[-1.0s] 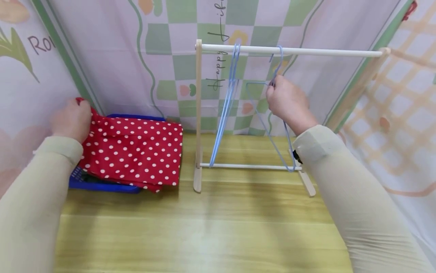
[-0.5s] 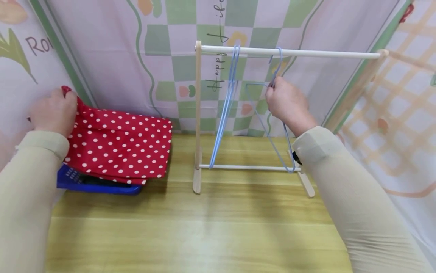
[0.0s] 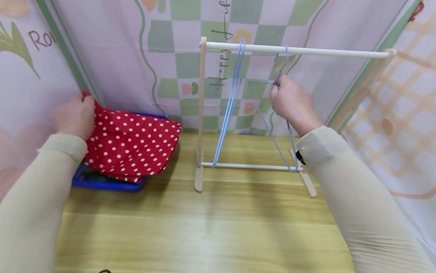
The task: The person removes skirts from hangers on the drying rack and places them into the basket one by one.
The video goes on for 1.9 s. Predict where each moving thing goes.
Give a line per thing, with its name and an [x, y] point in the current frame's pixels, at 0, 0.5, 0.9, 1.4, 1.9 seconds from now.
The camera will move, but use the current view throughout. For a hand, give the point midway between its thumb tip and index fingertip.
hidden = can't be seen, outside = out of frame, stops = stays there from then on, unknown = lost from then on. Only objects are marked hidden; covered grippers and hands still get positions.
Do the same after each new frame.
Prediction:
red polka-dot skirt: [131, 144] [140, 146] [150, 151] [138, 145] [117, 133]
left hand: [100, 109] [124, 110] [144, 113] [119, 97] [82, 88]

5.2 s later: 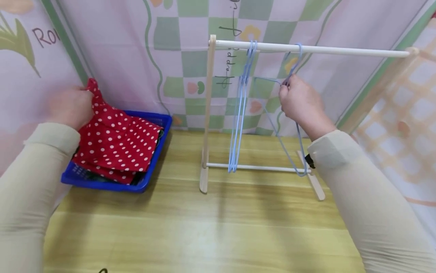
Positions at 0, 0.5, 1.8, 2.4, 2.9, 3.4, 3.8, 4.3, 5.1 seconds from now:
red polka-dot skirt: [117, 143] [129, 148] [120, 138] [119, 139] [117, 142] [116, 147] stops
left hand: [97, 106] [132, 116] [166, 145] [170, 142] [177, 133] [177, 126] [184, 127] [184, 130] [180, 131]

